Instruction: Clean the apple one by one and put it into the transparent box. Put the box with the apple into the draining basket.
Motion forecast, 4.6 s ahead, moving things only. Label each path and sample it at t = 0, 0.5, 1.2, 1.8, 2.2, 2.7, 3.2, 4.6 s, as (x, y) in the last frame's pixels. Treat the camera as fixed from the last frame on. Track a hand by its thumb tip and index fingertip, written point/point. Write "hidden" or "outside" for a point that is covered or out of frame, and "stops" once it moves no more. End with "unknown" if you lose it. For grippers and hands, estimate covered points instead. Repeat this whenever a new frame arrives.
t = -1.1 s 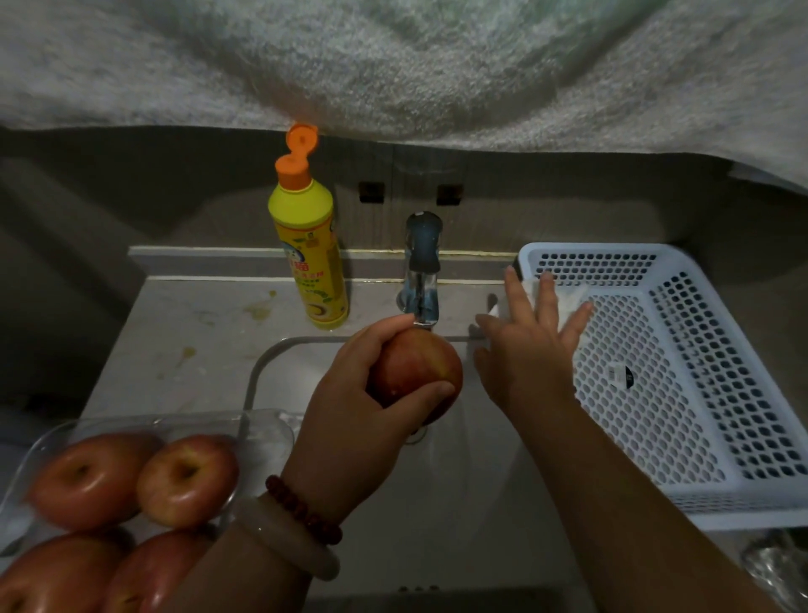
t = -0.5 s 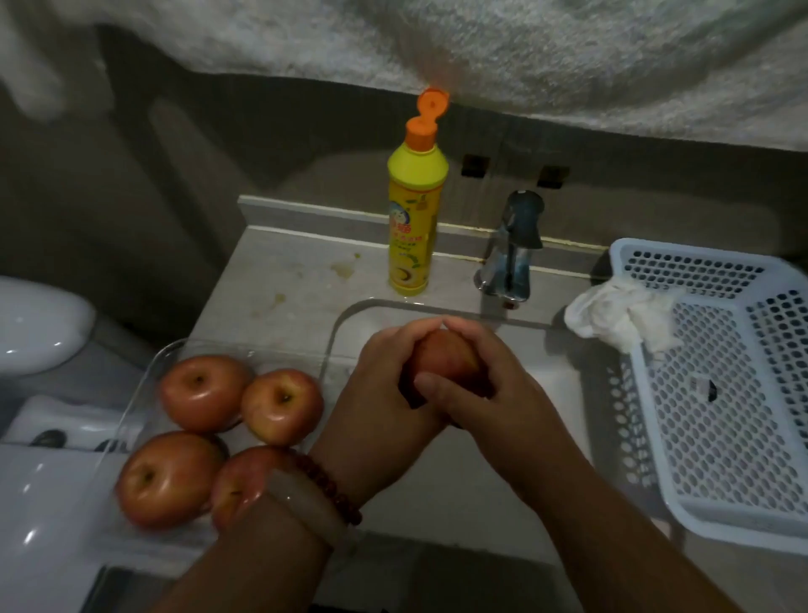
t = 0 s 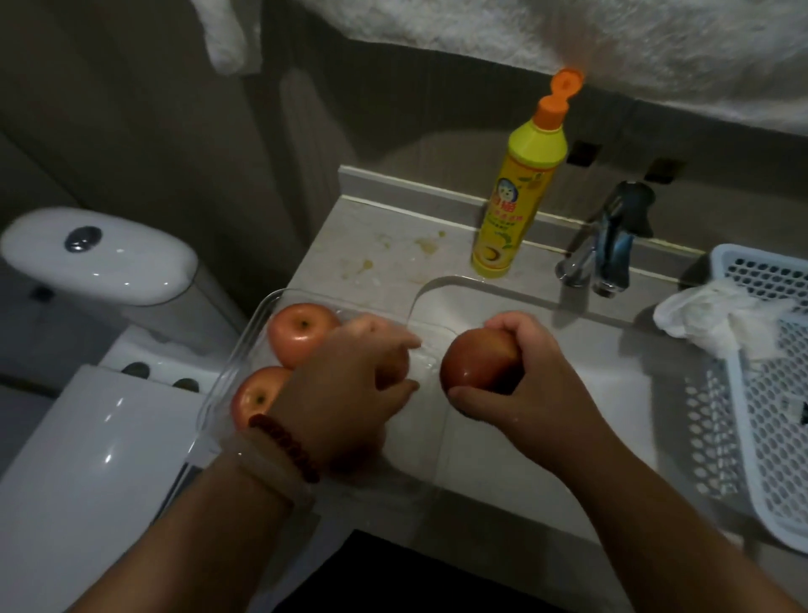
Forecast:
red apple: (481, 365) (414, 389) (408, 384) (404, 383) (400, 387) (395, 398) (406, 403) (563, 410)
transparent plastic box: (335, 398) (335, 398) (335, 398) (335, 398) (335, 398) (335, 398) (346, 394) (479, 389)
left hand: (421, 380)/(426, 347) (381, 427)/(397, 360) (387, 361)/(391, 310) (378, 382)/(391, 320) (368, 409)/(384, 323) (373, 391)/(380, 322) (301, 365)/(289, 301) (440, 340)/(419, 252)
right hand: (446, 396)/(480, 323) (392, 428)/(401, 359) (388, 419)/(394, 351) (385, 417)/(387, 346) (387, 421)/(382, 358) (368, 428)/(381, 356) (414, 366)/(457, 342) (583, 359)/(632, 344)

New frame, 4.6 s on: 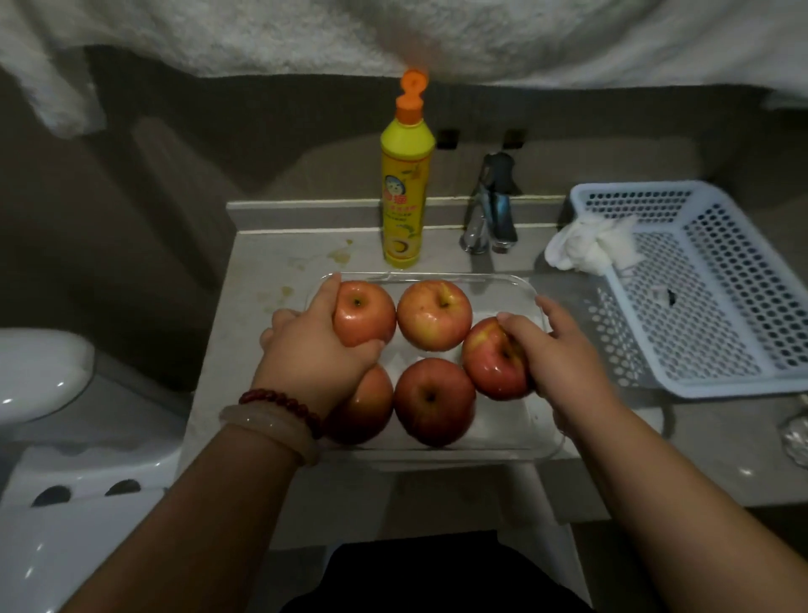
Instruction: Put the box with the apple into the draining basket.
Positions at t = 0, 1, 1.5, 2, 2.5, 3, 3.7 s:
red apple: (500, 358) (719, 284) (786, 251) (803, 282) (765, 306) (757, 297) (716, 309)
transparent plastic box: (427, 367) (626, 282) (700, 233) (724, 248) (712, 269) (702, 270) (676, 280)
left hand: (378, 335)/(333, 261) (578, 239)/(539, 160) (670, 186)/(651, 105) (720, 198)/(730, 131) (713, 222)/(736, 168) (697, 231)/(727, 191) (692, 242)/(720, 212)
right hand: (501, 309)/(534, 284) (744, 222)/(729, 219) outside/(796, 208) outside outside/(790, 304) (783, 288)/(776, 297) (739, 300)/(722, 305)

